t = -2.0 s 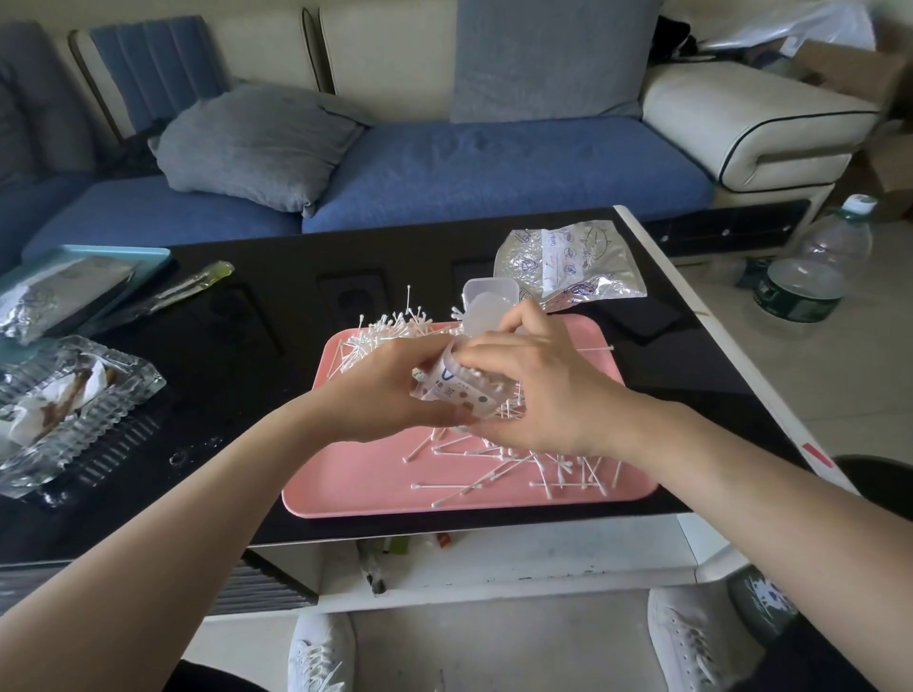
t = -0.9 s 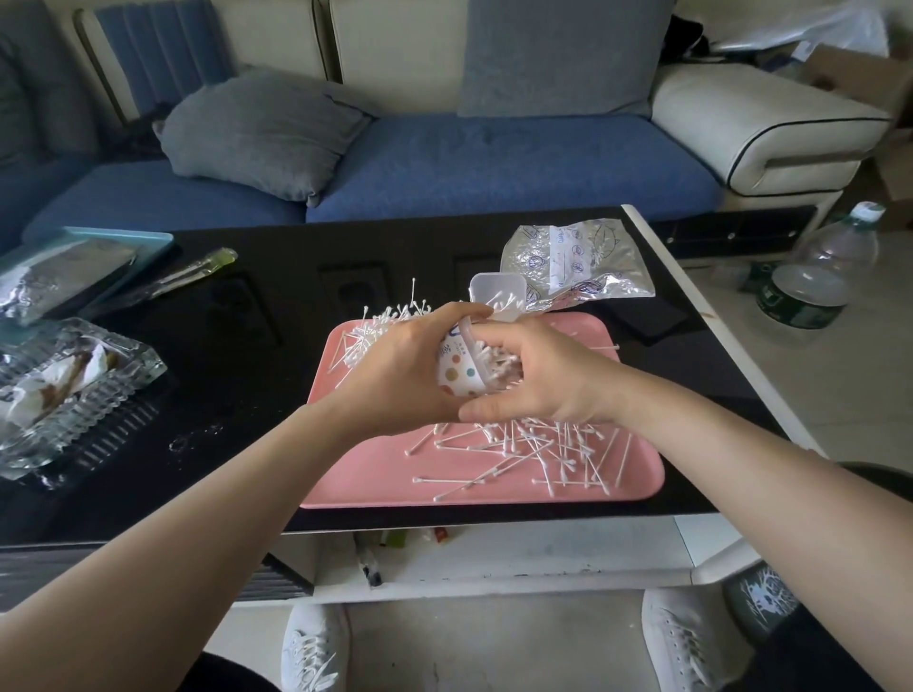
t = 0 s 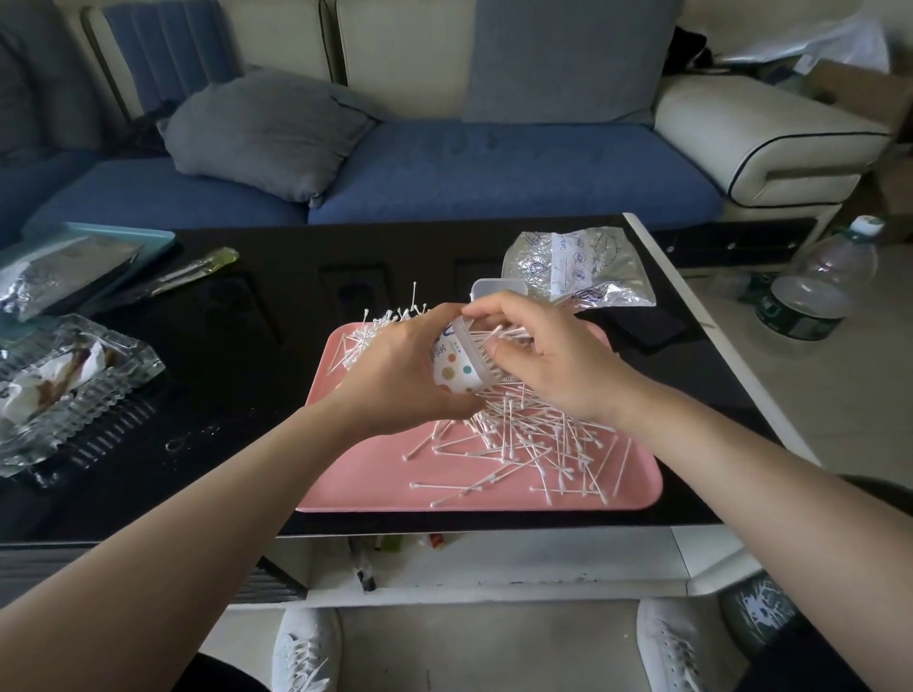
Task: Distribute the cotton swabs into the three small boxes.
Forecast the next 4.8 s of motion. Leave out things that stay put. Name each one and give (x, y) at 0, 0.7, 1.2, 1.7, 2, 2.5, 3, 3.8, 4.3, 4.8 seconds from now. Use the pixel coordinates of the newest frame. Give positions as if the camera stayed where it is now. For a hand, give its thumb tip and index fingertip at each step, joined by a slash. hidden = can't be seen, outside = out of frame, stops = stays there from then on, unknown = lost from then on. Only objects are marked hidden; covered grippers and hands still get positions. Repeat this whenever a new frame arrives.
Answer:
small polka-dot plastic box with flip lid: (456, 361) (452, 348) (461, 365) (459, 354) (452, 334) (457, 336) (460, 343) (450, 327) (453, 327) (434, 333)
left hand: (484, 400)/(479, 324) (479, 382)/(473, 297) (478, 408)/(492, 322) (477, 389)/(481, 311) (473, 365)/(457, 283) (461, 366)/(451, 281) (474, 373)/(463, 283) (461, 357)/(442, 269) (489, 363)/(446, 267) (461, 357)/(426, 273)
right hand: (489, 339)/(465, 313) (492, 359)/(464, 330) (491, 404)/(478, 380) (495, 355)/(465, 333) (499, 366)/(488, 270) (487, 390)/(472, 295) (528, 357)/(469, 305) (484, 395)/(488, 287) (497, 370)/(491, 283) (530, 349)/(526, 335)

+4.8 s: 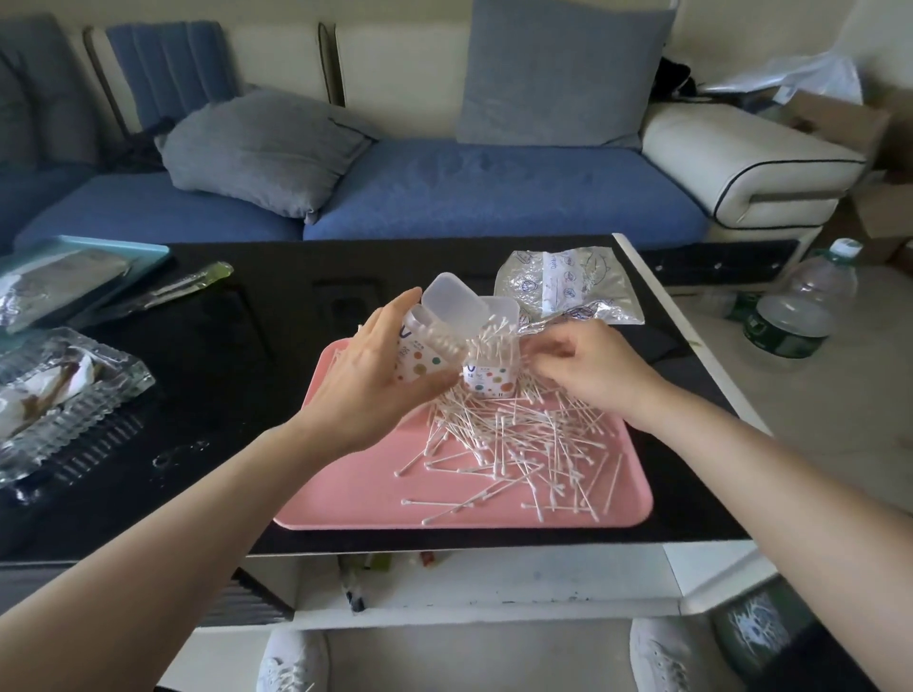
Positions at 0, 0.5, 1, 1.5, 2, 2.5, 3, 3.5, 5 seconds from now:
small polka-dot plastic box with flip lid: (427, 350) (407, 342) (411, 358) (435, 368) (441, 368) (428, 362) (409, 348) (437, 363) (486, 394)
bunch of white cotton swabs: (531, 425) (531, 425) (519, 424) (509, 427) (510, 426) (514, 403) (519, 376) (545, 347) (539, 317)
left hand: (453, 373)/(419, 291) (436, 363)/(402, 294) (442, 383)/(413, 306) (466, 405)/(435, 287) (468, 409)/(436, 295) (459, 396)/(418, 290) (443, 376)/(402, 311) (474, 395)/(442, 358) (523, 425)/(494, 384)
right hand: (521, 366)/(518, 352) (485, 450)/(505, 390) (519, 451)/(531, 388) (511, 448)/(526, 427) (504, 447)/(518, 433) (509, 414)/(516, 414) (505, 383)/(489, 385) (528, 353)/(516, 353) (503, 318)/(528, 313)

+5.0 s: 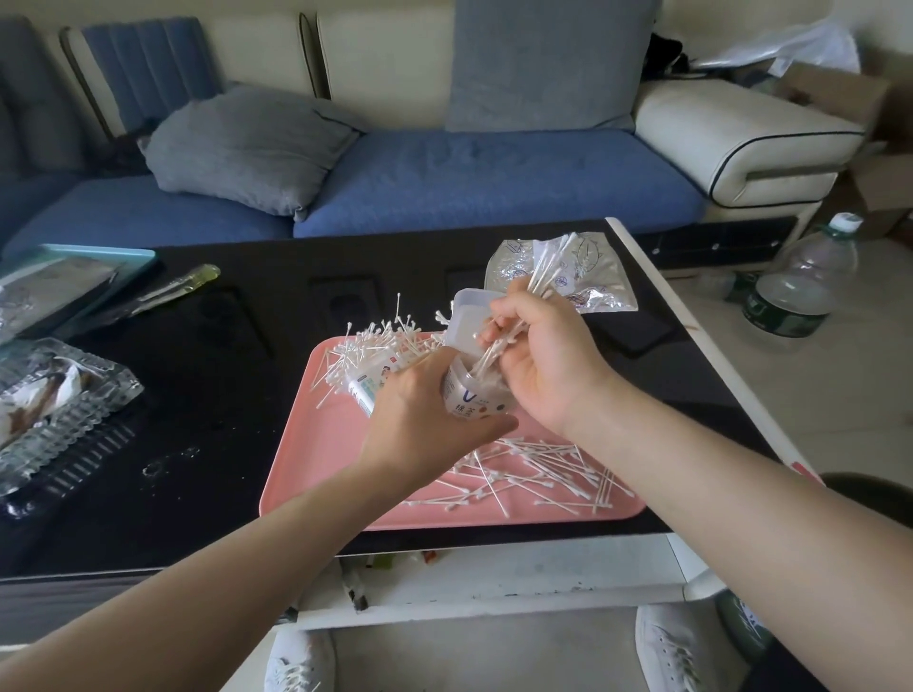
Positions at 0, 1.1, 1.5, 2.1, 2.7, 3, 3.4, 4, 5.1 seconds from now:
small polka-dot plastic box with flip lid: (475, 390) (465, 380) (463, 376) (455, 378) (453, 380) (446, 378) stops
bunch of white cotton swabs: (522, 310) (494, 317) (488, 334) (479, 352) (473, 361) (464, 352) (460, 354) (454, 352) (461, 360)
left hand: (514, 420)/(483, 379) (498, 407)/(456, 379) (497, 403)/(455, 378) (485, 402)/(446, 377) (485, 408)/(446, 377) (475, 408)/(438, 373) (475, 408)/(439, 370) (477, 405)/(435, 376) (467, 409)/(433, 372)
right hand: (489, 311)/(514, 305) (474, 313)/(462, 318) (485, 308)/(458, 317) (489, 307)/(465, 313) (483, 323)/(466, 331) (489, 330)/(484, 337) (484, 336)/(480, 335) (475, 335)/(470, 322) (475, 346)/(483, 312)

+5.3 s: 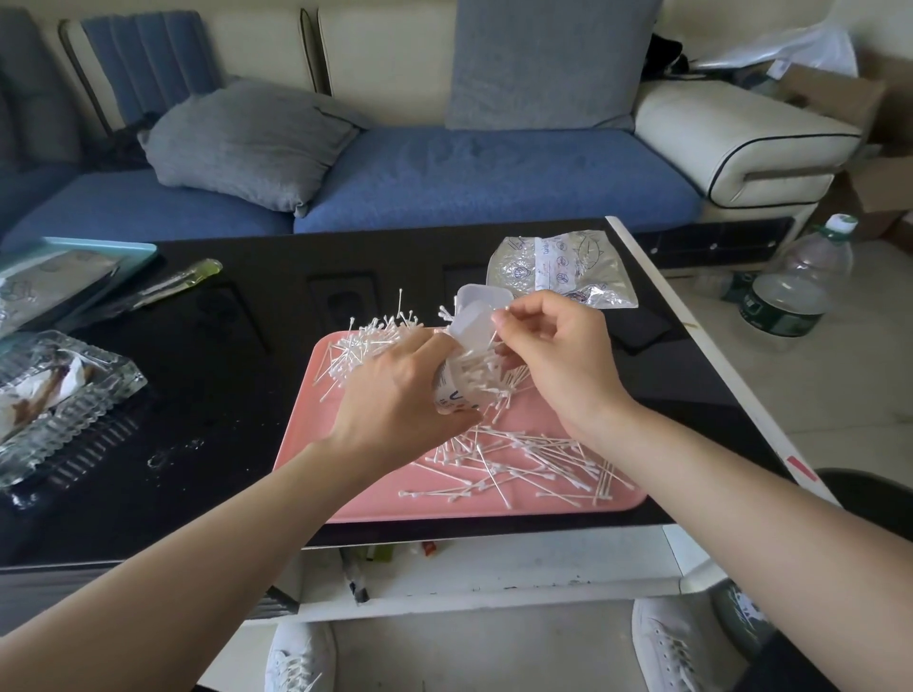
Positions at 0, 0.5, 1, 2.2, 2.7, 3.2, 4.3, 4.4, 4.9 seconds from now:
small polka-dot plastic box with flip lid: (462, 381) (438, 358) (441, 363) (448, 360) (458, 369) (427, 362) (454, 376) (452, 376) (443, 376)
bunch of white cotton swabs: (475, 367) (448, 342) hidden (453, 346) hidden hidden hidden hidden hidden
left hand: (478, 413)/(455, 366) (478, 378)/(437, 360) (468, 386)/(433, 371) (480, 388)/(437, 356) (487, 400)/(452, 367) (454, 384)/(428, 370) (481, 410)/(462, 364) (476, 412)/(461, 356) (461, 413)/(466, 345)
right hand: (495, 319)/(499, 321) (473, 363)/(461, 334) (447, 395)/(447, 315) (509, 335)/(509, 331) (487, 331)/(479, 313) (440, 373)/(425, 328) (481, 349)/(473, 341) (476, 349)/(465, 333) (466, 394)/(440, 345)

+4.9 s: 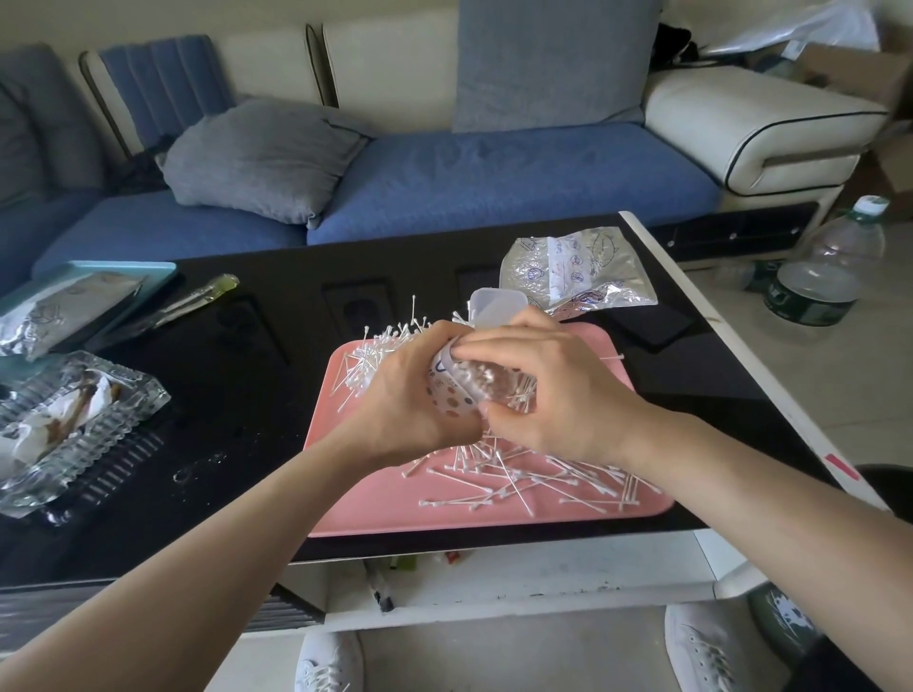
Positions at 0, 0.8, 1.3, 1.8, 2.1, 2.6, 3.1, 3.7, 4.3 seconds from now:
small polka-dot plastic box with flip lid: (459, 384) (464, 397) (466, 399) (476, 391) (452, 367) (445, 363) (419, 360) (375, 371) (401, 376)
bunch of white cotton swabs: hidden hidden hidden hidden (455, 439) (455, 439) (455, 439) (441, 414) (488, 421)
left hand: (479, 421)/(481, 351) (477, 441)/(480, 382) (474, 445)/(472, 388) (485, 430)/(473, 372) (468, 402)/(441, 355) (461, 388)/(429, 342) (444, 392)/(405, 342) (402, 405)/(365, 350) (426, 415)/(392, 360)
right hand: (483, 401)/(455, 352) (482, 433)/(473, 419) (468, 401)/(478, 410) (490, 306)/(483, 359) (514, 293)/(456, 321) (478, 349)/(448, 322) (483, 362)/(469, 346) (435, 422)/(463, 417) (494, 452)/(495, 405)

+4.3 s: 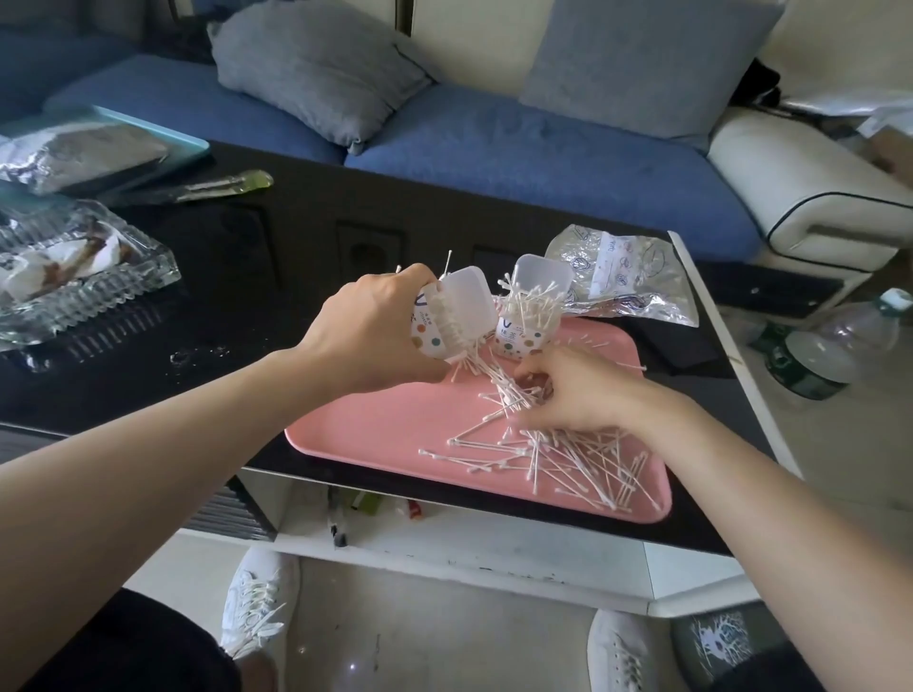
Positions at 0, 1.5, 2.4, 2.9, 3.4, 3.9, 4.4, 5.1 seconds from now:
small polka-dot plastic box with flip lid: (438, 321) (471, 345) (468, 363) (475, 378) (472, 374) (482, 366) (477, 356) (487, 358)
bunch of white cotton swabs: (511, 391) (578, 337) (536, 357) (518, 375) (540, 365) (542, 352) (551, 345) (536, 340)
left hand: (453, 367)/(433, 303) (491, 384)/(480, 324) (483, 406)/(478, 346) (478, 414)/(483, 358) (484, 412)/(486, 351) (494, 402)/(489, 347) (493, 396)/(480, 344) (505, 393)/(488, 346)
right hand: (504, 423)/(512, 379) (555, 353)/(560, 370) (517, 376)/(551, 390) (522, 388)/(517, 394) (519, 385)/(520, 370) (510, 371)/(512, 352) (533, 366)/(527, 353) (534, 344)/(521, 329)

